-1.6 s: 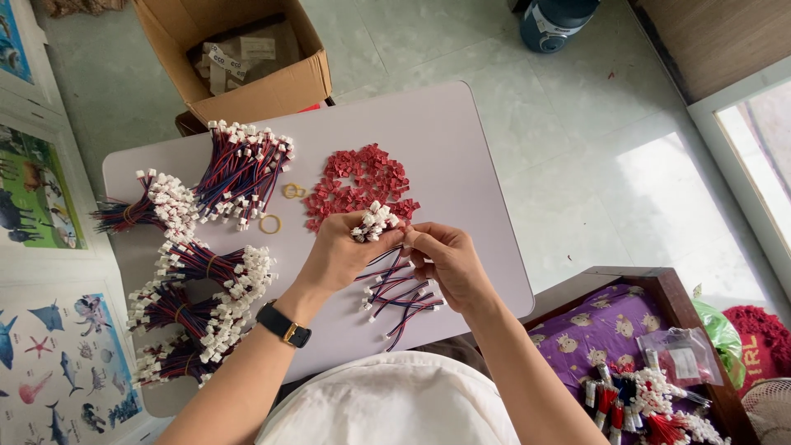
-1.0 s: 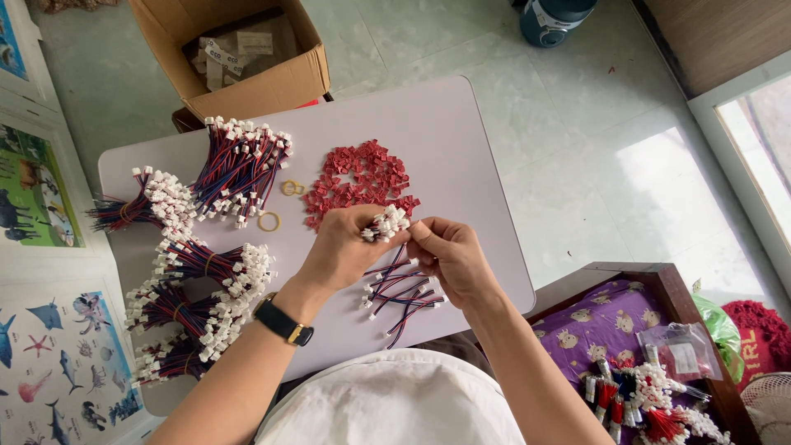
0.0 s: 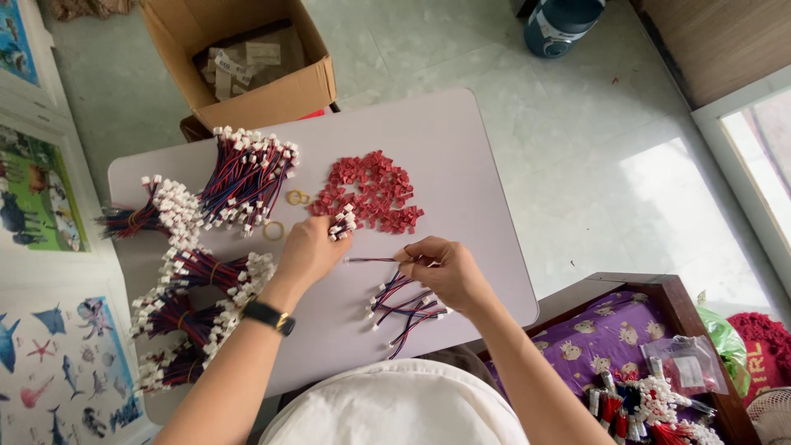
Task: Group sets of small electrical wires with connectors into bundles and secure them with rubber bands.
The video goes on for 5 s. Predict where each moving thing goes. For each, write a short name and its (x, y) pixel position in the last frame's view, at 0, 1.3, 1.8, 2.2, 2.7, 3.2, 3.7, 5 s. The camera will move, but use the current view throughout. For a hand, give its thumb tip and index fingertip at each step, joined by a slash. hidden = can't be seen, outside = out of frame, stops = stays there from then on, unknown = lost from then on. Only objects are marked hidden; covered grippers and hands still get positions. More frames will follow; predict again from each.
small bunch of red-blue wires with white connectors: (340, 225) (378, 234) (349, 216) (377, 215) (384, 215) (388, 215) (393, 225) (413, 230)
red-blue wire with white connectors: hidden hidden hidden (382, 267) (397, 246) (407, 240) hidden hidden
left hand: (350, 239)/(339, 243) (405, 243)/(374, 258) (372, 231)/(364, 238) (385, 230)/(377, 218) (382, 229)/(377, 220) (404, 232)/(400, 233) (404, 243)/(396, 245) (398, 238)/(405, 228)
right hand: (402, 270)/(401, 260) (413, 234)/(412, 240) (427, 234)/(424, 231) (412, 261)/(413, 258) (431, 232)/(425, 232) (414, 241)/(414, 222) (416, 237)/(412, 244) (430, 266)/(425, 258)

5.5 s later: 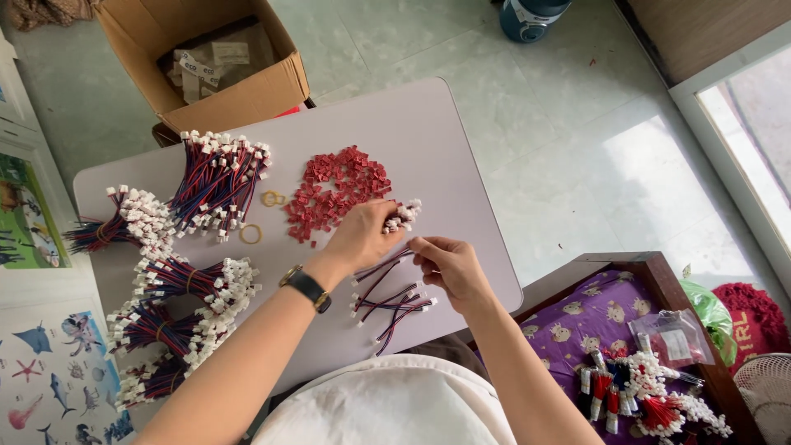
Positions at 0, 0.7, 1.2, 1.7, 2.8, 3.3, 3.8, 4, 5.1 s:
small bunch of red-blue wires with white connectors: (398, 219) (384, 224) (384, 224) (387, 214) (380, 218) (371, 223) (374, 227) (378, 231) (417, 210)
red-blue wire with white connectors: (374, 283) (374, 283) (374, 283) (374, 283) (384, 248) hidden hidden hidden hidden
red-blue wire with white connectors: (376, 268) (376, 268) (376, 268) (376, 268) (376, 268) (376, 268) (376, 268) (376, 268) (396, 254)
left hand: (404, 230)/(397, 225) (414, 240)/(389, 249) (397, 245)/(386, 240) (412, 229)/(397, 231) (382, 231)/(381, 226) (384, 242)/(378, 244) (384, 243)/(374, 244) (392, 247)/(385, 244) (400, 226)/(400, 214)
right hand: (416, 242)/(413, 248) (411, 235)/(406, 236) (409, 234)/(404, 241) (414, 220)/(406, 226) (394, 234)/(390, 238) (399, 231)/(394, 234) (398, 235)/(394, 242) (402, 236)/(396, 241) (430, 250)/(418, 236)

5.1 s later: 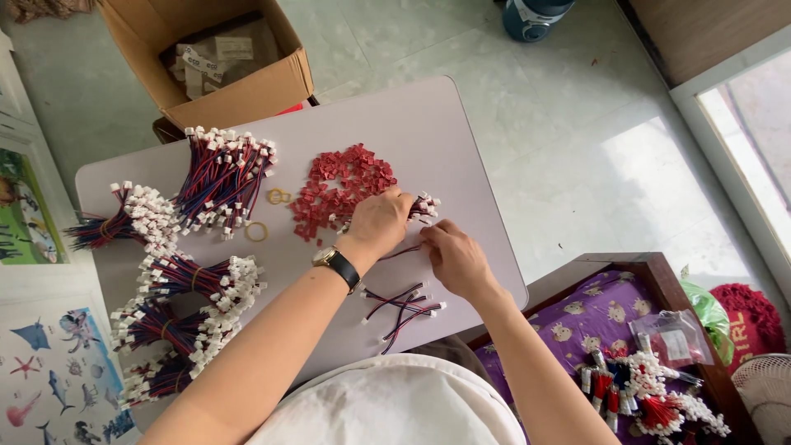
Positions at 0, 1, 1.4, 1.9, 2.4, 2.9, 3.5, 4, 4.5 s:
small bunch of red-blue wires with white connectors: (418, 209) (393, 215) (394, 219) (402, 220) (392, 210) (400, 216) (391, 220) (381, 218) (383, 222)
red-blue wire with white connectors: (398, 253) (407, 234) hidden hidden hidden hidden hidden hidden hidden
red-blue wire with white connectors: (391, 300) (391, 300) (391, 300) (392, 298) (387, 274) (389, 263) (387, 256) (397, 240) hidden
left hand: (401, 225)/(401, 213) (405, 234)/(397, 235) (416, 240)/(404, 238) (401, 238)/(399, 230) (398, 230)/(391, 224) (386, 236)/(387, 222) (387, 234)/(382, 224) (393, 238)/(387, 237) (390, 241)/(388, 237)
right hand: (431, 249)/(419, 235) (416, 228)/(414, 231) (419, 224)/(413, 229) (432, 283)/(425, 278) (418, 259)/(420, 256) (413, 257)/(411, 251) (405, 243)/(406, 244) (402, 228)/(398, 232) (407, 232)/(402, 239)

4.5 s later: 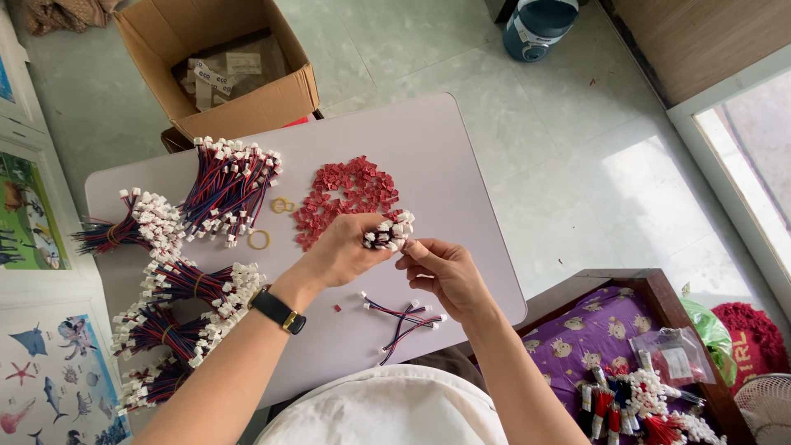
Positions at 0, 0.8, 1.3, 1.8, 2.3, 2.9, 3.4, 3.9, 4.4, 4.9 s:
small bunch of red-blue wires with white connectors: (387, 234) (392, 236) (386, 235) (396, 227) (402, 223) (397, 238) (400, 244) (386, 210) (407, 224) (400, 250)
red-blue wire with white connectors: (412, 328) (412, 328) (412, 328) (409, 314) (413, 257) hidden hidden hidden hidden hidden
red-blue wire with white connectors: (403, 316) (403, 316) (403, 316) (403, 316) (403, 316) (403, 316) (403, 316) (408, 317) (413, 289) (399, 281)
left hand: (394, 252)/(392, 248) (387, 250)/(383, 254) (393, 247)/(387, 257) (394, 241)/(391, 230) (418, 242)/(411, 247) (406, 262)/(387, 260) (412, 260)/(399, 262) (398, 234)/(385, 233) (398, 237)/(396, 232) (388, 267)/(387, 255)
right hand: (410, 243)/(404, 250) (412, 240)/(406, 247) (408, 241)/(405, 250) (442, 319)/(438, 307) (416, 246)/(413, 248) (426, 249)/(429, 236) (424, 246)/(416, 252) (439, 334)/(440, 319) (436, 266)/(431, 273) (428, 264)/(424, 261)

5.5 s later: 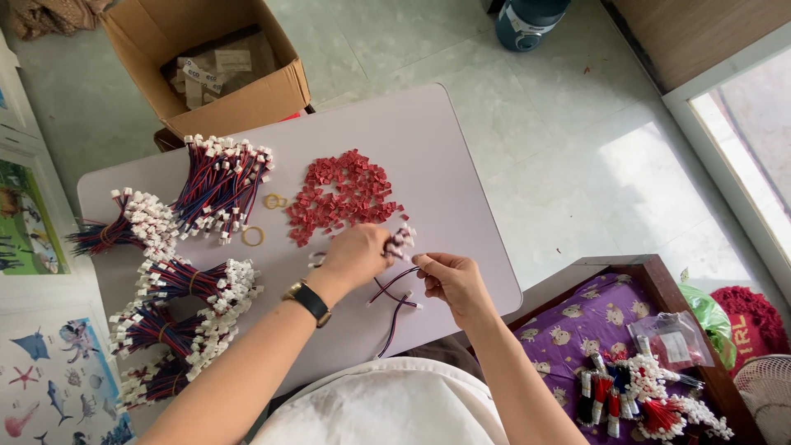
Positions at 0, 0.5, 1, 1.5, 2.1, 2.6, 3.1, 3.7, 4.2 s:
small bunch of red-blue wires with white connectors: (394, 244) (398, 227) (391, 234) (393, 237) (421, 214) (416, 239) (401, 236) (398, 245) (392, 189)
red-blue wire with white connectors: (393, 281) (411, 254) hidden hidden hidden hidden hidden hidden hidden
red-blue wire with white connectors: (392, 297) (392, 297) (392, 297) (392, 297) (402, 271) (426, 251) hidden hidden hidden
left hand: (388, 258)/(381, 250) (418, 245)/(408, 246) (400, 251)/(390, 251) (407, 254)/(389, 255) (402, 219)/(405, 215) (415, 258)/(409, 244) (411, 265)/(393, 257) (404, 267)/(395, 263) (405, 216)/(391, 203)
right hand: (418, 261)/(417, 262) (421, 245)/(413, 244) (418, 246)/(412, 251) (418, 245)/(411, 253) (428, 288)/(425, 281) (431, 248)/(423, 252) (431, 249)/(432, 231) (422, 251)/(413, 258) (427, 306)/(411, 295)

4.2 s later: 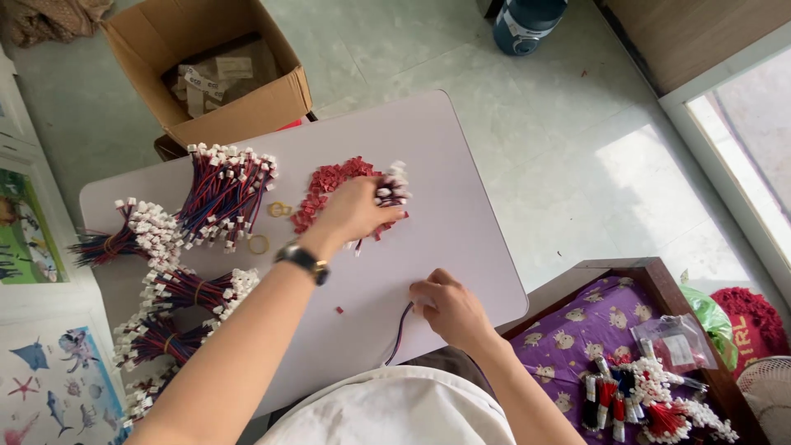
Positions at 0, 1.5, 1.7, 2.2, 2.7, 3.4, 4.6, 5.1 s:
small bunch of red-blue wires with white connectors: (388, 190) (392, 234) (378, 232) (381, 237) (385, 244) (183, 163) hidden hidden
large untied bunch of red-blue wires: (227, 194) (227, 194) (227, 194) (227, 194) (227, 194) (214, 197) (178, 189) (357, 278)
red-blue wire with white connectors: (400, 331) (411, 256) hidden hidden hidden hidden hidden hidden
left hand: (402, 217)/(387, 204) (416, 259)/(392, 251) (395, 258)/(375, 257) (403, 263)/(384, 261) (391, 257)/(387, 257) (226, 176)/(174, 183) (199, 189)/(157, 149) (380, 282)/(320, 202)
right hand: (426, 307)/(411, 297) (420, 251)/(413, 251) (415, 248)/(421, 232) (409, 246)/(401, 249) (407, 245)/(401, 252) (434, 257)/(427, 262) (413, 241)/(404, 241) (385, 302)/(350, 281)

